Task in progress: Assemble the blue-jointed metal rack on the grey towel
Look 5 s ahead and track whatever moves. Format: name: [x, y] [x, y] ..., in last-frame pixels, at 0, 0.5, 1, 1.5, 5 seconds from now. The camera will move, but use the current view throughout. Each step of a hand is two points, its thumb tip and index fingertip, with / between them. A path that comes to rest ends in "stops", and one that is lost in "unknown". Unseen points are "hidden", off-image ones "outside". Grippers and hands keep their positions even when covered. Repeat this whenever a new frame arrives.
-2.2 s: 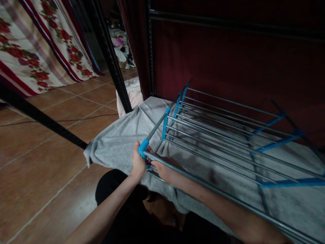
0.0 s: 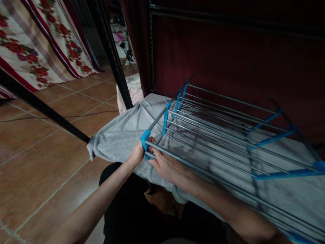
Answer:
left hand: [150, 137]/[155, 147] [144, 145]/[148, 151] [148, 149]/[149, 156] [148, 149]/[150, 155] unknown
right hand: [150, 161]/[149, 148] [170, 182]/[168, 172] [173, 176]/[171, 173] [172, 175]/[171, 172] unknown

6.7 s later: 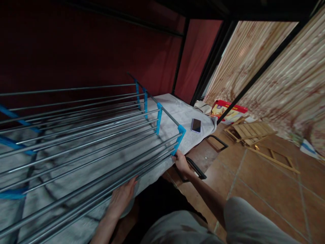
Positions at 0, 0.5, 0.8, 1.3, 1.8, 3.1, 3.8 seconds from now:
metal rack with blue plastic joints: [104, 139] [105, 140] [104, 140] [103, 141] [104, 141] [99, 148] [105, 147]
left hand: [134, 183]/[136, 176] [134, 184]/[138, 177] [132, 185]/[136, 177] [131, 185]/[135, 178] [132, 185]/[136, 178] [132, 189]/[135, 182] outside
right hand: [173, 159]/[171, 153] [174, 159]/[172, 154] [173, 159]/[171, 155] [173, 159]/[171, 154] [173, 160]/[171, 155] [172, 161]/[172, 157] [169, 162]/[171, 160]

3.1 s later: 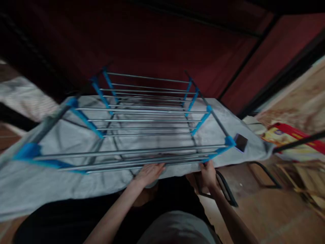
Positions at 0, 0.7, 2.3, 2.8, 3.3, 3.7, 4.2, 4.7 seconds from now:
left hand: [162, 170]/[164, 165] [81, 177]/[83, 175] [87, 180]/[80, 180] unknown
right hand: [201, 164]/[202, 161] [198, 164]/[200, 163] [199, 162]/[200, 161] [197, 178]/[193, 172] [125, 183]/[121, 180] [121, 173]/[118, 169] [116, 175]/[116, 171] [118, 175]/[116, 171]

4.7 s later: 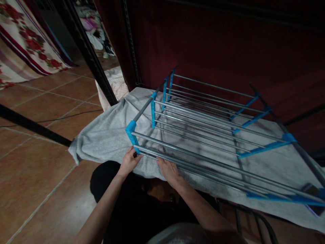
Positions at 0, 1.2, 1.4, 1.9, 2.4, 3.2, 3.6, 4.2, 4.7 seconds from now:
left hand: [142, 154]/[141, 153] [136, 159]/[133, 152] [154, 175]/[159, 169] [192, 170]/[194, 170] [192, 171]/[196, 169] [192, 171]/[194, 169] stops
right hand: [159, 162]/[157, 158] [161, 164]/[159, 159] [176, 180]/[171, 176] [255, 202]/[262, 195] [249, 196]/[247, 190] [244, 193]/[246, 188] [244, 193]/[247, 188] [243, 193]/[245, 187] [246, 194]/[243, 190]

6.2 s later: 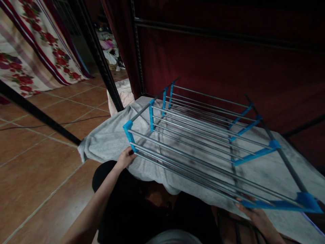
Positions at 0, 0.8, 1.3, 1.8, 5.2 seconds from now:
left hand: [139, 154]/[137, 152] [138, 156]/[139, 151] [139, 156]/[141, 148] [139, 155]/[141, 150] [185, 176]/[186, 172]

